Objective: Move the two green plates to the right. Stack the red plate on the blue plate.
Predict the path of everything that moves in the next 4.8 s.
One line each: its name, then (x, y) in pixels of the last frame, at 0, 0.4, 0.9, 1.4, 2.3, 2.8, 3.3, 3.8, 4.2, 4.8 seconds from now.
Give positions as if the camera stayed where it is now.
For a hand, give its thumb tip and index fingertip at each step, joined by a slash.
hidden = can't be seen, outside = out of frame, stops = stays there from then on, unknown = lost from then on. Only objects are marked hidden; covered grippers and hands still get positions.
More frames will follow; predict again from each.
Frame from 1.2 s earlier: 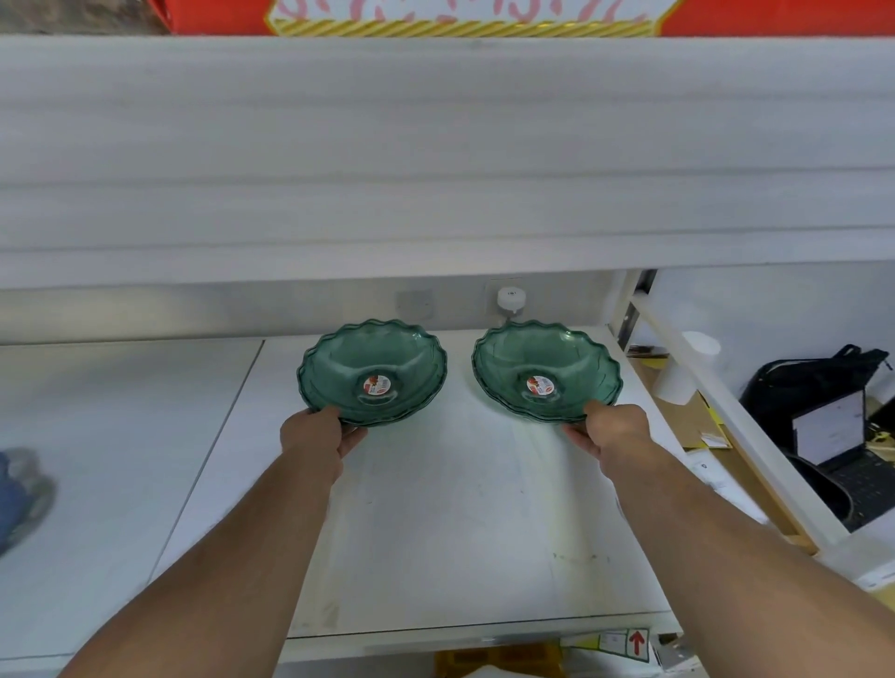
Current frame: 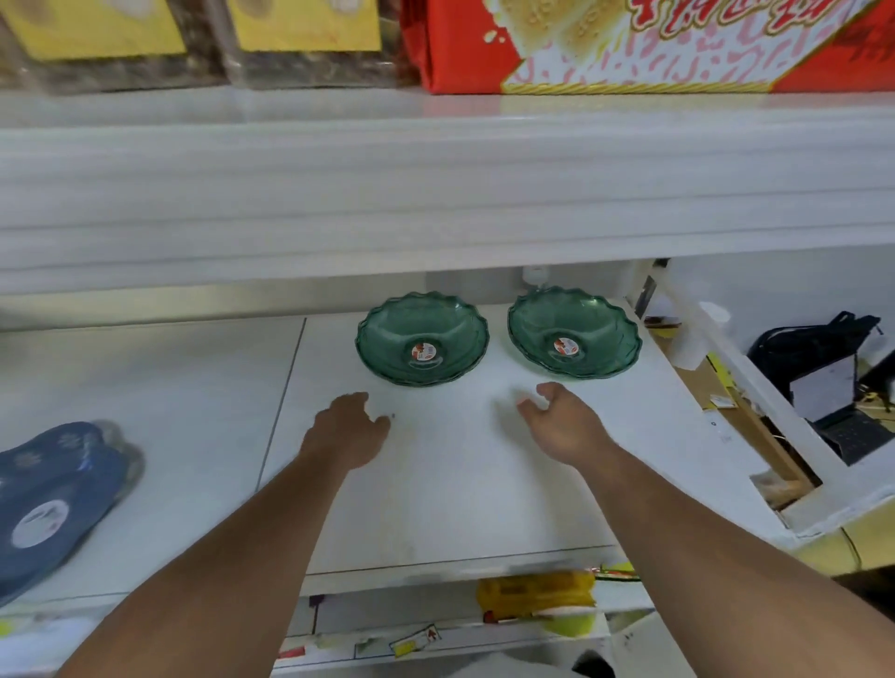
red translucent scalloped plate: hidden outside outside outside outside outside outside outside outside (23, 504)
blue flower-patterned plate: (45, 509) (45, 509) (45, 509) (45, 509) (45, 509) (45, 509) (77, 503) (81, 503) (94, 517) (77, 519)
left hand: (386, 413)/(361, 390) (371, 448)/(341, 413) (264, 631)/(219, 603) outside outside outside outside outside outside outside
right hand: (520, 399)/(540, 389) (450, 441)/(465, 395) (340, 577)/(335, 503) outside/(80, 667) outside outside (49, 509)/(77, 501) (66, 528)/(57, 546) (80, 513)/(64, 540) (56, 492)/(56, 535)

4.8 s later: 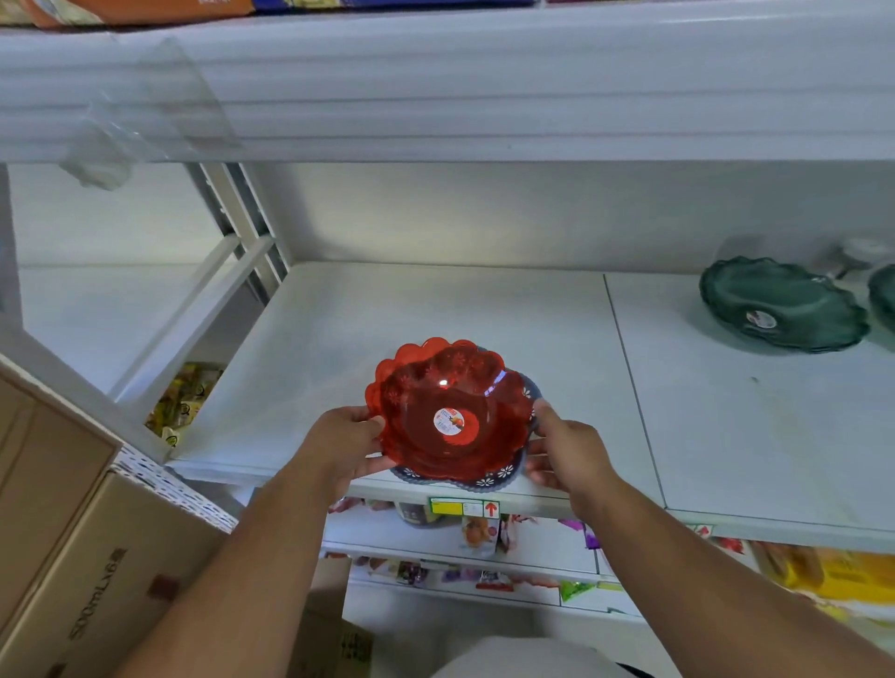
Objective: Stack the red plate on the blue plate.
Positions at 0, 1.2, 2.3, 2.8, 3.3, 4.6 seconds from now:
red translucent scalloped plate: (449, 410) (463, 409) (810, 448) (881, 455) (891, 449) (880, 444)
blue flower-patterned plate: (468, 431) (470, 424) (803, 464) (874, 469) (882, 460) (868, 454)
left hand: (381, 422)/(394, 419) (390, 411)/(407, 404) (733, 443)/(767, 441) (810, 452)/(825, 441) (837, 453)/(853, 444) (842, 445)/(852, 443)
right hand: (543, 401)/(527, 439) (540, 428)/(531, 430) outside outside outside outside

